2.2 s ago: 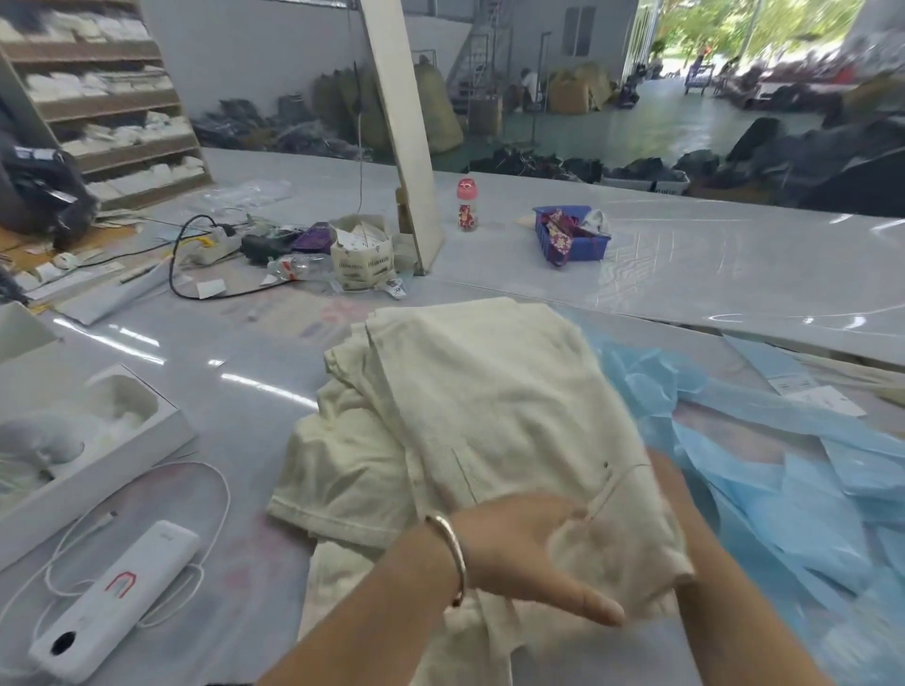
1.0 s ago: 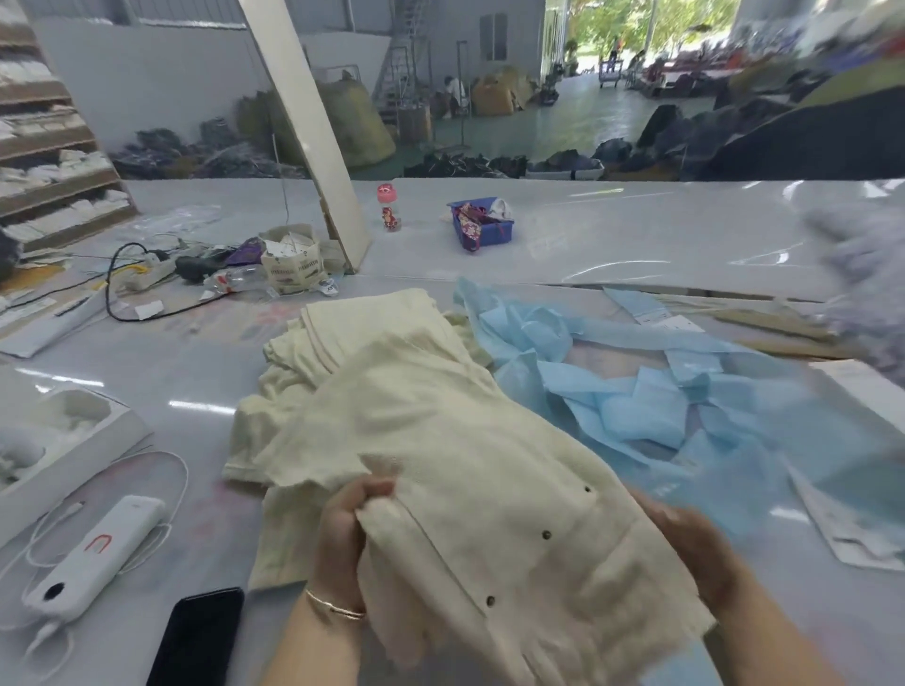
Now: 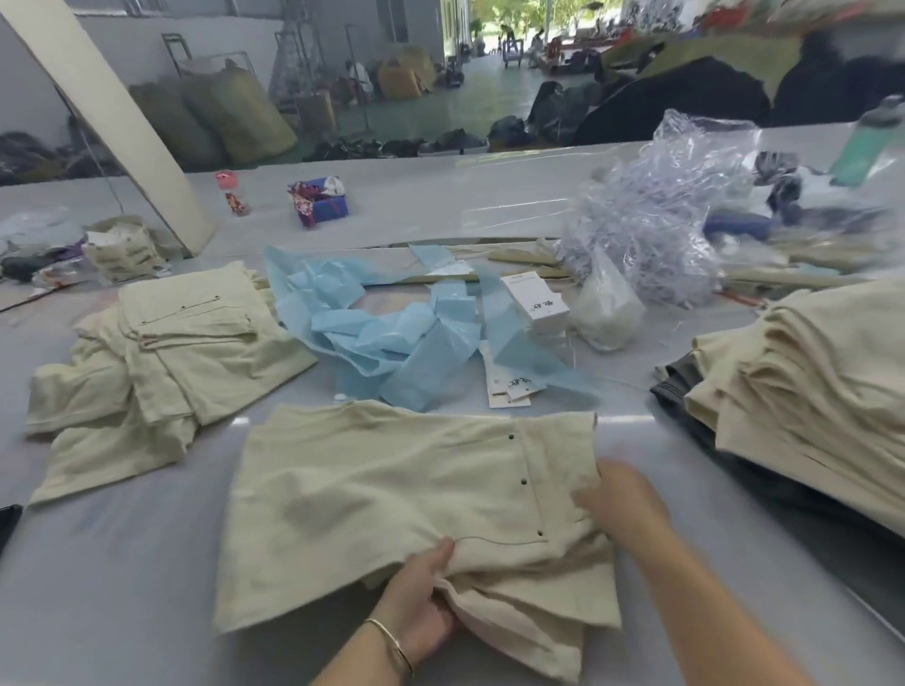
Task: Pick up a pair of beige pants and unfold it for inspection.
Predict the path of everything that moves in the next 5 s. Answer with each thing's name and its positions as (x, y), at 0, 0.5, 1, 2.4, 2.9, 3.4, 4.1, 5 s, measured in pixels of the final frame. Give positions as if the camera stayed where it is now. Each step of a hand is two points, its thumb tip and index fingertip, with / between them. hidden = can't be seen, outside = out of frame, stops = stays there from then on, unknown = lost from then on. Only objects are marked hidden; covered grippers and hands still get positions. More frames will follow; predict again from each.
beige pants: (424, 506) (416, 498) (417, 503) (441, 497) stops
small white size sticker: hidden hidden hidden hidden hidden hidden (435, 351) (400, 329)
left hand: (459, 543)/(486, 549) (501, 541)/(510, 618) (505, 473)/(507, 480) (508, 467)/(524, 474) (414, 373)/(415, 357) (438, 384)/(441, 381) (408, 359)/(414, 355) (397, 306)/(387, 280)
right hand: (584, 493)/(583, 486) (509, 539)/(515, 497) (521, 509)/(536, 496) (605, 414)/(612, 394) (484, 412)/(483, 395) (460, 373)/(461, 375) (437, 367)/(446, 360) (397, 314)/(398, 301)

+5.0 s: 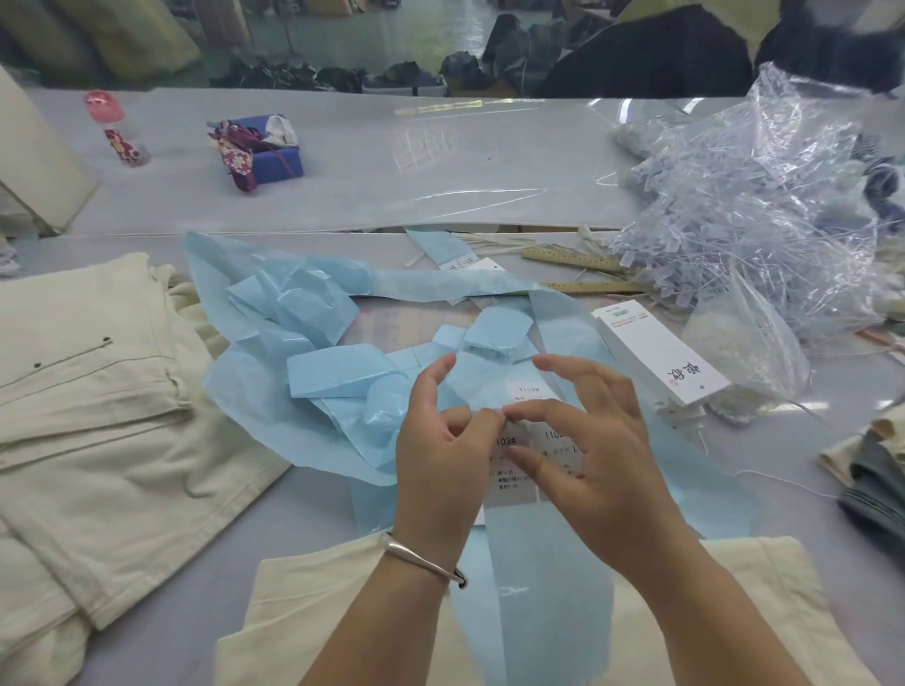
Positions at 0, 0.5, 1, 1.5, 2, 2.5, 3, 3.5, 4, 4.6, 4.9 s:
blue label backing strip: (424, 396) (412, 395) (422, 395) (405, 390) stops
small white size sticker: (509, 467) (501, 471) (509, 482) (569, 494) (682, 534) (655, 493) (678, 523) (609, 495) (615, 512) (717, 581) (761, 619)
white hang tag: hidden hidden hidden hidden hidden hidden hidden (626, 444) (726, 665) outside outside
white hang tag: (632, 489) (632, 489) (632, 489) (632, 489) (632, 489) (632, 489) (622, 480) (647, 451) outside outside outside
left hand: (487, 407)/(460, 352) (483, 407)/(461, 356) (498, 420)/(503, 391) (390, 381)/(370, 356) (656, 538)/(642, 543) (664, 555)/(674, 504) (686, 600)/(707, 541) (628, 568)/(628, 510) (724, 638)/(606, 496) outside/(692, 562) outside/(724, 593)
right hand: (507, 440)/(502, 409) (521, 432)/(511, 426) (539, 447)/(528, 444) (606, 502)/(599, 492) (722, 535)/(715, 528) (652, 508)/(654, 503) (632, 497)/(631, 487) (690, 479)/(706, 492) (775, 598)/(796, 590) outside outside

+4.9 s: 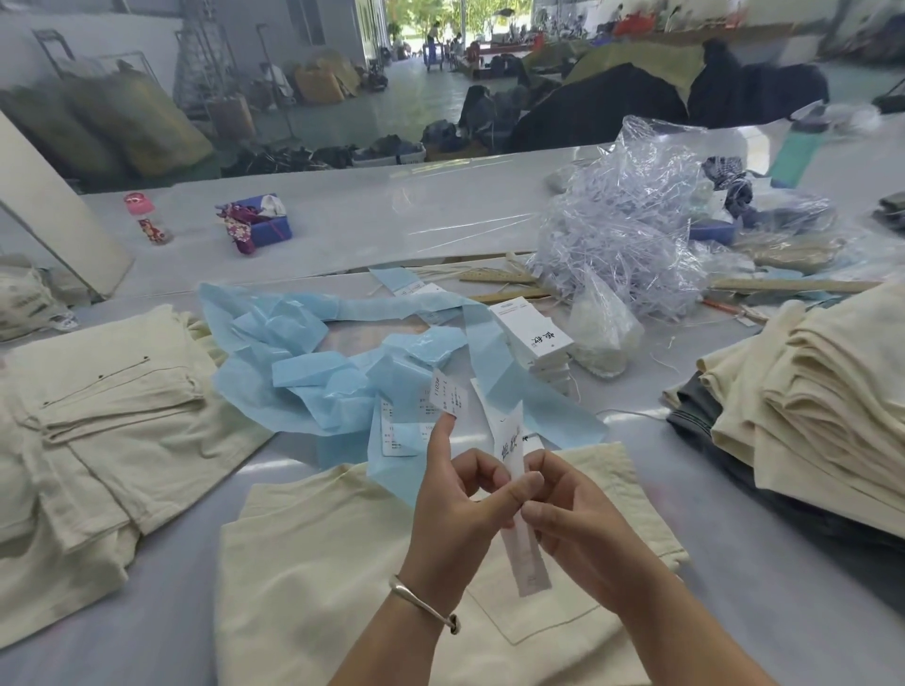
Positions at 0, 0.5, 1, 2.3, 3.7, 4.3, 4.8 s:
small white size sticker: (447, 393) (447, 392) (371, 394) (470, 466) (402, 408) (492, 464) (444, 429)
white hang tag: (519, 509) (516, 499) (461, 473) (509, 497) (499, 467) (494, 467) (516, 449)
white hang tag: (522, 505) (525, 488) (525, 414) (516, 406) stops
left hand: (539, 482)/(456, 401) (539, 471)/(456, 400) (433, 450)/(379, 392) (474, 478)/(475, 479) (434, 449)/(409, 423) (506, 488)/(488, 480) (458, 447)/(448, 451)
right hand: (510, 511)/(514, 484) (518, 499)/(515, 475) (536, 415)/(545, 404) (511, 537)/(505, 465) (496, 512)/(514, 429) (493, 512)/(497, 436) (509, 496)/(530, 408)

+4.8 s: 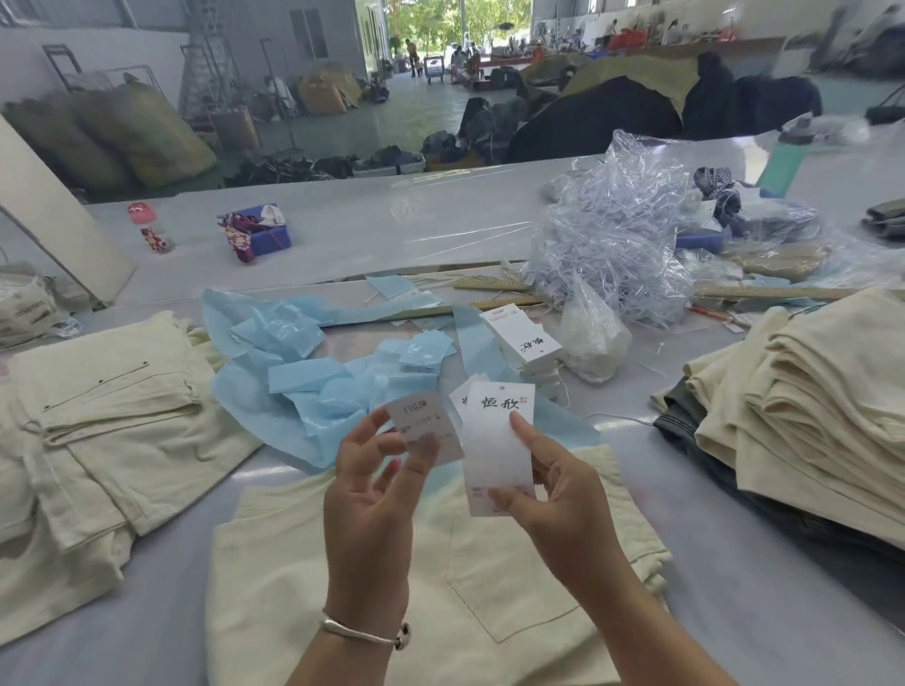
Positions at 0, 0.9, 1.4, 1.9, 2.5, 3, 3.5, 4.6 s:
small white size sticker: (424, 427) (468, 459) (467, 479) (458, 495) (476, 557) (558, 531) (570, 495) (546, 535)
white hang tag: (498, 448) (473, 453) (470, 479) (459, 506) (481, 558) (560, 540) (569, 496) (541, 530)
thin white tag string: (622, 417) (622, 417) (622, 417) (622, 417) (622, 417) (622, 417) (620, 410) (559, 445)
left hand: (436, 444)/(428, 448) (496, 477)/(472, 436) (483, 505)/(400, 446) (481, 545)/(451, 502) (477, 612)/(490, 580) (582, 562)/(578, 559) (565, 468)/(578, 483) (538, 455)/(555, 450)
right hand: (490, 493)/(511, 409) (481, 505)/(486, 433) (467, 526)/(478, 456) (452, 504)/(458, 472) (474, 538)/(487, 537) (571, 490)/(590, 457) (616, 416)/(615, 398) (556, 449)/(561, 419)

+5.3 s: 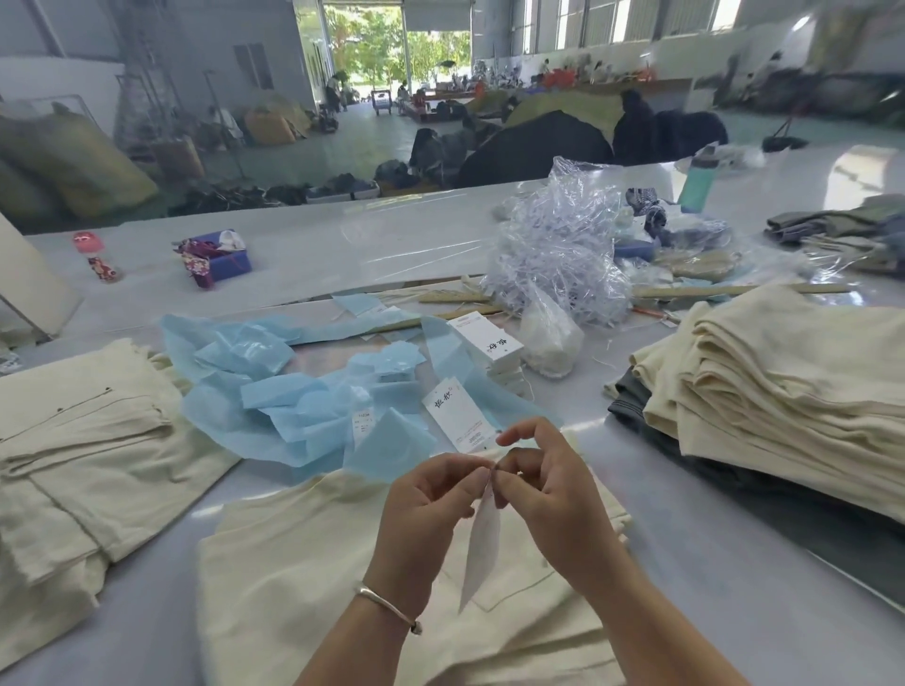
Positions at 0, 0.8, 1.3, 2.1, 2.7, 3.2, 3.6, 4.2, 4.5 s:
white hang tag: (481, 545) (603, 493) (766, 466) (687, 507) (656, 518) (663, 507) (669, 497) stops
thin white tag string: (495, 464) (602, 453) (660, 440) (596, 497) (598, 492) (624, 453) (601, 481) (607, 498) (612, 485)
left hand: (498, 473)/(499, 471) (580, 452)/(584, 450) (606, 512)/(602, 505) (592, 495)/(589, 493) (582, 470)/(586, 471) (594, 450)/(596, 450) (585, 476)/(592, 471) (606, 495)/(612, 496) (607, 485)/(614, 488)
right hand: (498, 474)/(498, 445) (619, 450)/(621, 458) (665, 431)/(668, 430) (597, 507)/(604, 512) (635, 512)/(651, 477) (673, 441)/(666, 447) (624, 516)/(629, 503) (603, 505)/(604, 505) (617, 490)/(621, 482)

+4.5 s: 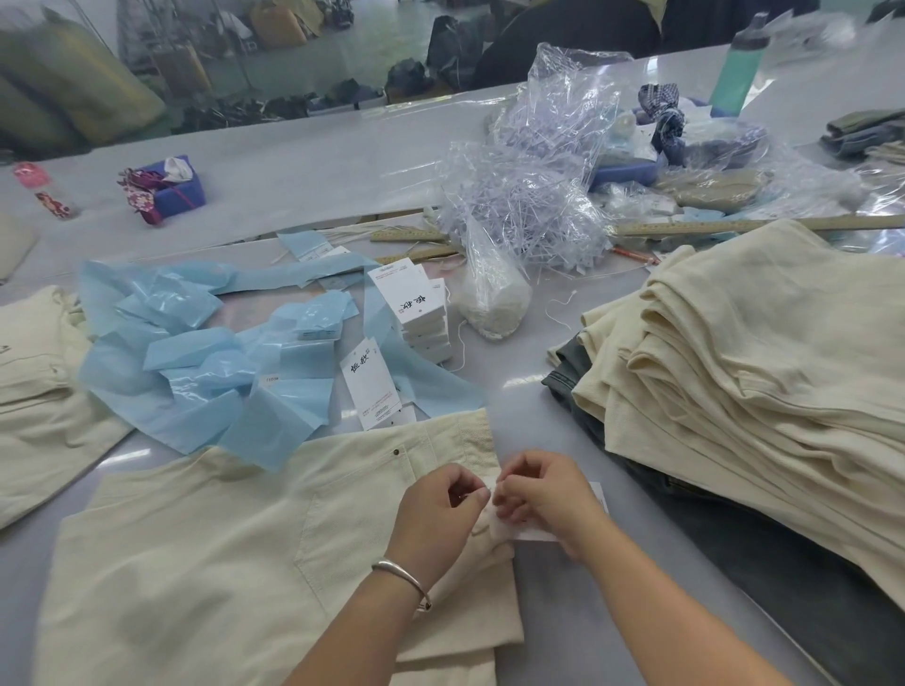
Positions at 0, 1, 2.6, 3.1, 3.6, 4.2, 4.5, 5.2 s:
beige pants: (283, 559) (283, 559) outside (538, 647) outside outside outside hidden
white hang tag: (552, 515) (535, 516) (409, 679) hidden hidden hidden hidden hidden
left hand: (486, 490)/(485, 498) (489, 487)/(487, 492) outside unknown
right hand: (502, 493)/(501, 489) (492, 490)/(493, 487) (280, 657)/(323, 510) unknown

